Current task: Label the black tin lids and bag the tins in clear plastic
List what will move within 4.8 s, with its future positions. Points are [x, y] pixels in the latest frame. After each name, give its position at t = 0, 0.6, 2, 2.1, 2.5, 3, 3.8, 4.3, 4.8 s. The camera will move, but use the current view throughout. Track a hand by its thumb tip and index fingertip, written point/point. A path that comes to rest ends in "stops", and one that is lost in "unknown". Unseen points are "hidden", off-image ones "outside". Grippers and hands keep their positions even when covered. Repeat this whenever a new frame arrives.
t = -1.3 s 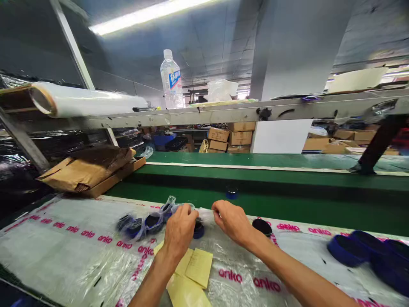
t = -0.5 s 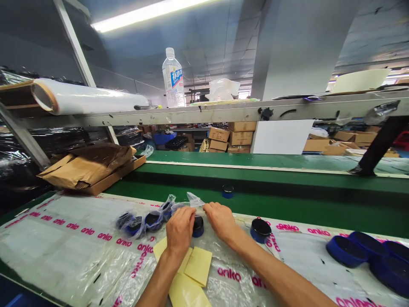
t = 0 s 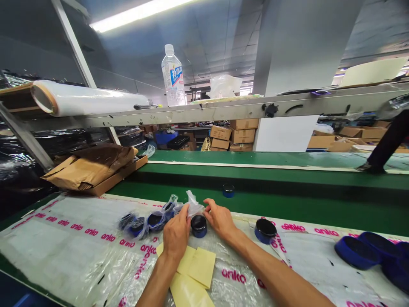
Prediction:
clear plastic bag: [194, 206] [198, 222] [206, 223] [206, 226] [201, 226] [207, 234] [132, 252] hidden hidden
blue tin with black lid: [199, 226] [199, 226] [199, 226] [199, 226] [204, 230] [205, 234] [129, 252] hidden hidden
blue tin with black lid: [228, 191] [228, 191] [228, 191] [228, 191] [228, 191] [228, 191] [208, 185] [259, 188] [326, 238]
left hand: [187, 217]/[189, 207] [185, 233]/[191, 232] [195, 212]/[197, 216] [194, 213]/[197, 219] [193, 224]/[198, 214] [210, 241]/[213, 229] [139, 245]/[134, 251] unknown
right hand: [207, 213]/[204, 205] [212, 227]/[208, 227] [226, 211]/[219, 208] [225, 211]/[220, 209] [215, 237]/[209, 237] [218, 239]/[218, 242] [208, 194]/[210, 181] [253, 196]/[254, 173] [305, 246]/[302, 218]

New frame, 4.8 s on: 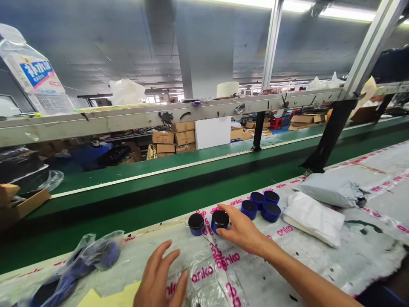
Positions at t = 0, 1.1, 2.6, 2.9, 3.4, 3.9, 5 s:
blue tin with black lid: [196, 224] [183, 246] [181, 249] [180, 249] stops
blue tin with black lid: [220, 222] [207, 233] [203, 237] [202, 240] [196, 241] [199, 241] [201, 238]
yellow label sheet: [118, 299] [118, 299] [118, 299] [118, 299] [118, 299] [118, 299] outside
left hand: [180, 273]/[178, 255] [188, 245]/[186, 242] [183, 260]/[182, 238] [183, 262]/[179, 242] [182, 268]/[178, 246] [182, 268]/[173, 238] [162, 283]/[164, 284]
right hand: [221, 229]/[218, 206] [199, 241]/[203, 231] [204, 250]/[193, 225] [207, 247]/[198, 234] [198, 255]/[193, 235] [200, 256]/[192, 227] [168, 279]/[166, 265]

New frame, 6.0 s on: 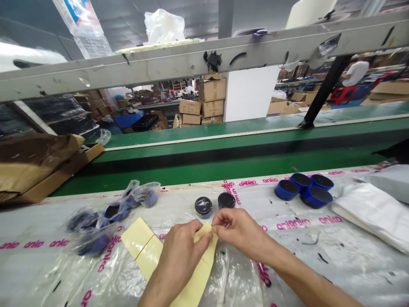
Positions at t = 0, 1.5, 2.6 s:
yellow label sheet: [200, 264] [232, 230] hidden
left hand: [206, 232]/[196, 243] [222, 234]/[227, 238] [224, 232]/[230, 238]
right hand: [217, 230]/[214, 233] [235, 195]/[236, 200] [229, 197]/[231, 201]

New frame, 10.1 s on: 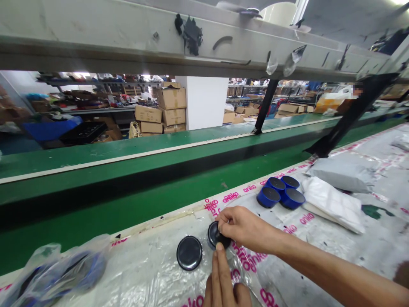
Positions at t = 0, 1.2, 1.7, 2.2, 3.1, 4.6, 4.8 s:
blue tin with black lid: [219, 235] [219, 235] [219, 234] [217, 237] [221, 229] [221, 220] [221, 220]
yellow label sheet: hidden hidden hidden [160, 285] [184, 295] outside outside
left hand: [219, 281]/[230, 263] [225, 273]/[233, 267] [221, 280]/[232, 286] [167, 253]/[158, 246] [189, 256]/[185, 244] [202, 268]/[202, 279] [201, 268]/[201, 277]
right hand: [226, 231]/[227, 235] [221, 216]/[222, 221] [216, 226]/[217, 226] [220, 251]/[212, 217] [220, 247]/[212, 221] [216, 264]/[209, 272] [216, 266]/[207, 272]

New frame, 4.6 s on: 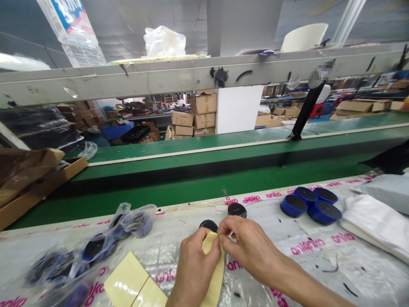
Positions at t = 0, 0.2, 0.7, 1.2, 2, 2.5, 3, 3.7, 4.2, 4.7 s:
yellow label sheet: [215, 269] [214, 269] [179, 258] [169, 249] stops
left hand: [217, 238]/[217, 245] [217, 238]/[216, 244] [179, 225]/[171, 214] [205, 248]/[205, 220] [212, 242]/[207, 222] [213, 241]/[207, 221] stops
right hand: [228, 238]/[222, 241] [228, 239]/[221, 240] [225, 225]/[226, 230] [225, 232]/[223, 235] [219, 232]/[220, 237] [219, 229]/[219, 235] [220, 231]/[218, 235] stops

